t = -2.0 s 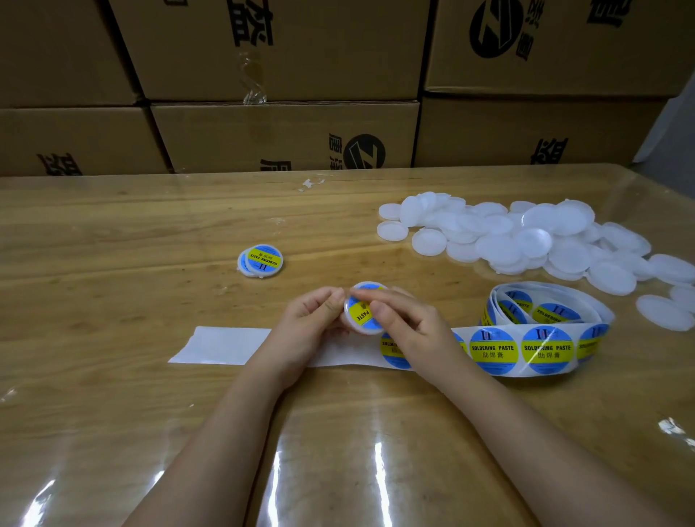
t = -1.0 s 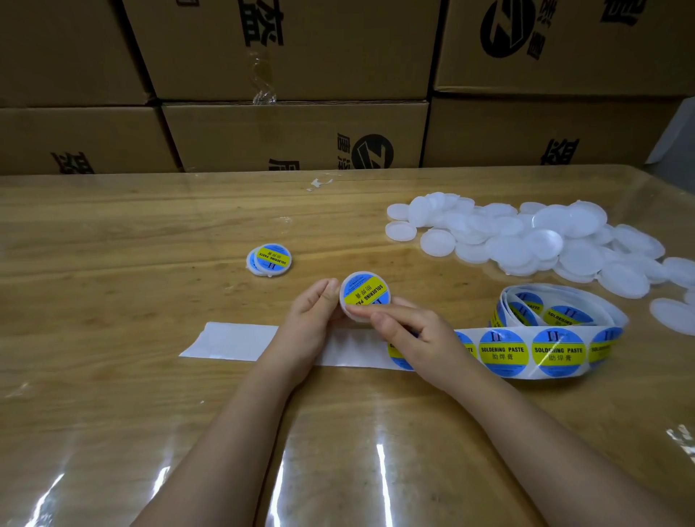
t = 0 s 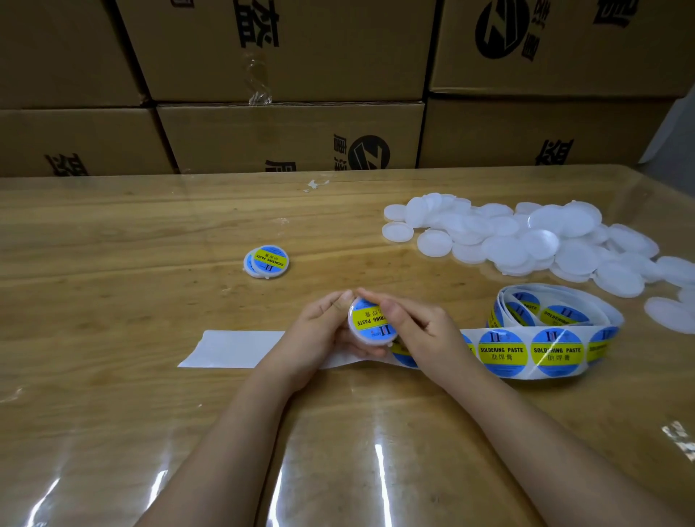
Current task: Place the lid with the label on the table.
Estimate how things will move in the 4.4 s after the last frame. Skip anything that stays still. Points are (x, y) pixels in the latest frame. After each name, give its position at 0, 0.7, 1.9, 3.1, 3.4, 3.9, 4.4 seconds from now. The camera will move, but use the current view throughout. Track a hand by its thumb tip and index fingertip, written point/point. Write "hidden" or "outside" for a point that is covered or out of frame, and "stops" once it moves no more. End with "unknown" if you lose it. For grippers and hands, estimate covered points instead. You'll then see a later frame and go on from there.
white round lid with label: (372, 321) (351, 290) (380, 310) (371, 319) (364, 316) (314, 280) (272, 268)
left hand: (355, 291)/(378, 309) (324, 275)/(352, 285) (377, 315)/(369, 306) (375, 311)/(362, 315) (360, 296)/(367, 312) (301, 279)/(308, 273) (267, 294)/(257, 263)
right hand: (380, 299)/(357, 290) (389, 298)/(362, 295) (377, 308)/(371, 288) (384, 301)/(366, 291) (368, 321)/(359, 283) (387, 300)/(380, 271) (385, 307)/(374, 281)

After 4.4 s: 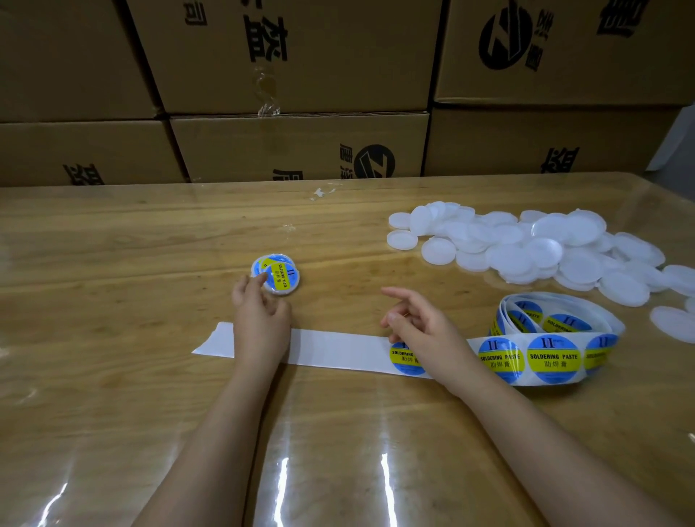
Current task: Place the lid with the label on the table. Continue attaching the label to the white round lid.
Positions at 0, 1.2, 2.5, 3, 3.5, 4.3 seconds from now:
white round lid: (438, 251) (438, 251) (438, 251) (436, 251) (388, 316) (354, 292)
rolled strip of labels: (526, 349) (530, 354) (541, 380) (507, 388) (529, 371) (530, 368)
round blue and yellow label: (407, 359) (403, 361) (377, 385) (386, 391) (382, 380) (363, 357)
round blue and yellow label: hidden (439, 368) (422, 384) (435, 390) (428, 379) (400, 354)
left hand: (274, 301)/(264, 271) (371, 342)/(383, 317) (382, 343)/(367, 353) (386, 338)/(381, 349) (390, 332)/(383, 302) (342, 293)/(351, 315)
right hand: (388, 314)/(378, 289) (427, 294)/(405, 283) (436, 298)/(459, 297) (443, 275)/(438, 246) (394, 315)/(393, 326) (378, 334)/(375, 325)

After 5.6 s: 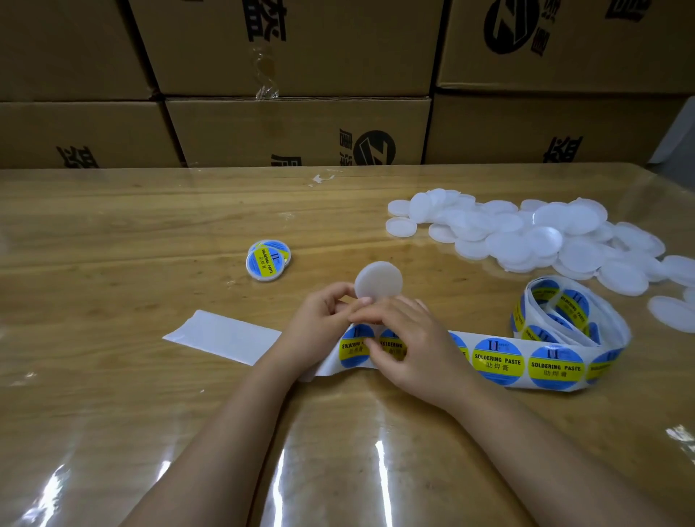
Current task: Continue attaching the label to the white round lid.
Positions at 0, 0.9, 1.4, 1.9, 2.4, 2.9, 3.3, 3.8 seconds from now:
white round lid: (378, 281) (355, 283) (359, 282) (374, 287) (378, 292) stops
round blue and yellow label: (355, 346) (374, 324) (388, 287) (385, 288) (381, 293) stops
round blue and yellow label: (392, 346) (403, 343) stops
left hand: (369, 300)/(376, 302) (341, 297)/(347, 282) (351, 287)/(353, 274) (364, 299)/(374, 288) (369, 302)/(378, 291) (370, 304)/(379, 294) (374, 307)/(385, 292) (373, 305)/(381, 300)
right hand: (369, 338)/(348, 315) (385, 306)/(377, 306) (407, 283)/(404, 278) (401, 286)/(399, 281) (397, 289)/(396, 285) (396, 290)/(394, 287) (396, 292)/(397, 290) (394, 288)/(403, 285)

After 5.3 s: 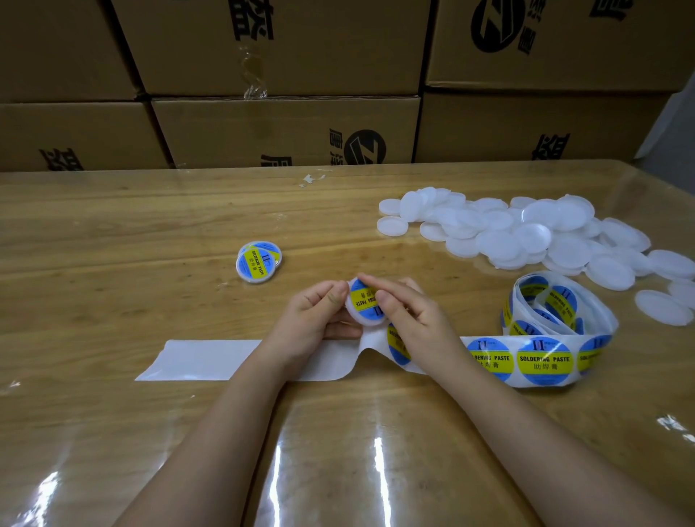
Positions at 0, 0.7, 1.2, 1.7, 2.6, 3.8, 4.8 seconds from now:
white round lid: (367, 301) (348, 286) (347, 292) (364, 313) (360, 288) (346, 282) (364, 297)
round blue and yellow label: (367, 301) (348, 284) (347, 291) (364, 312) (360, 287) (346, 281) (364, 297)
left hand: (346, 284)/(367, 292) (323, 267)/(352, 276) (323, 269)/(354, 281) (351, 283)/(377, 298) (336, 277)/(355, 293) (322, 266)/(346, 280) (358, 297)/(361, 283)
right hand: (376, 294)/(358, 276) (365, 310)/(343, 303) (385, 289)/(368, 285) (374, 298)/(356, 288) (369, 309)/(350, 304) (375, 300)/(359, 298) (369, 306)/(368, 273)

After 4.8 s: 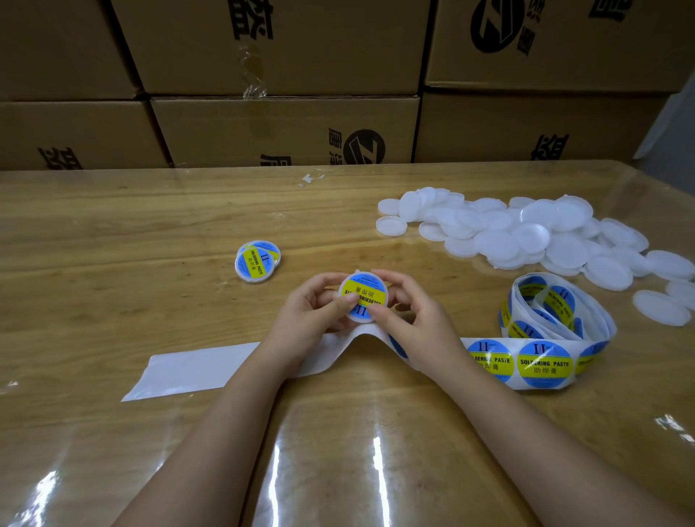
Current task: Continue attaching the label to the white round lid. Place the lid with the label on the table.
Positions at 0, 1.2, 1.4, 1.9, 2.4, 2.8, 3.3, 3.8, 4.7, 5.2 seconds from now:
white round lid: (363, 297) (266, 267) stops
white round lid: (460, 247) (460, 247) (460, 247) (460, 247) (460, 247) (460, 247) (461, 243) (410, 281) (365, 297) (367, 299)
rolled strip of labels: (515, 353) (515, 353) (515, 353) (517, 353) (513, 349) (510, 351) (477, 352) (526, 345) (514, 362) (514, 362)
round blue and yellow label: (363, 297) (266, 266) stops
round blue and yellow label: (397, 346) (397, 346) (397, 346) (390, 341) (387, 362) (386, 374) (385, 369) (385, 372) (390, 380) (390, 380)
left hand: (356, 297)/(360, 282) (270, 279)/(247, 256) (267, 283)/(245, 255) (368, 307)/(370, 291) (359, 339)/(366, 341) (372, 323)/(371, 329) (370, 324)/(370, 333) (372, 325)/(371, 333) (362, 303)/(352, 300) (358, 290)/(347, 310)
right hand: (368, 306)/(367, 273) (384, 296)/(375, 279) (384, 297)/(373, 281) (382, 300)/(369, 291) (400, 302)/(392, 271) (402, 295)/(401, 275) (427, 258)/(451, 234) (406, 292)/(411, 284) (381, 301)/(382, 270) (402, 296)/(403, 265)

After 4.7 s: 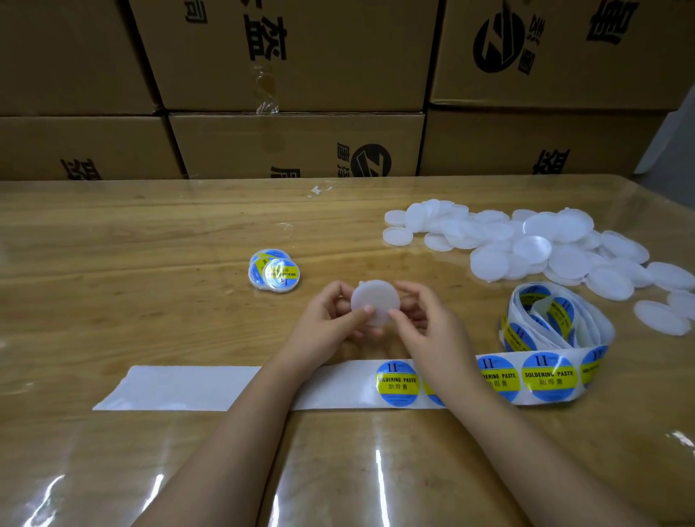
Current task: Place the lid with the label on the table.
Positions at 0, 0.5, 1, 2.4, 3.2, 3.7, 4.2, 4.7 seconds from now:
white round lid: (375, 302) (377, 305) (376, 316) (363, 300) (354, 283) (373, 288) (381, 293) (382, 293)
round blue and yellow label: (397, 384) (397, 384) (382, 369) (361, 351) (396, 282) (396, 282) (388, 293) (385, 295)
left hand: (371, 309)/(361, 306) (367, 296)/(357, 316) (375, 303)/(357, 316) (361, 293)/(351, 307) (342, 287)/(348, 283) (363, 299)/(371, 290) (368, 303)/(379, 295) (370, 303)/(379, 296)
right hand: (389, 307)/(390, 278) (409, 302)/(410, 273) (401, 306)/(384, 293) (372, 328)/(362, 323) (414, 288)/(411, 285) (411, 287)/(408, 283) (404, 293)/(398, 291) (400, 294)/(397, 293)

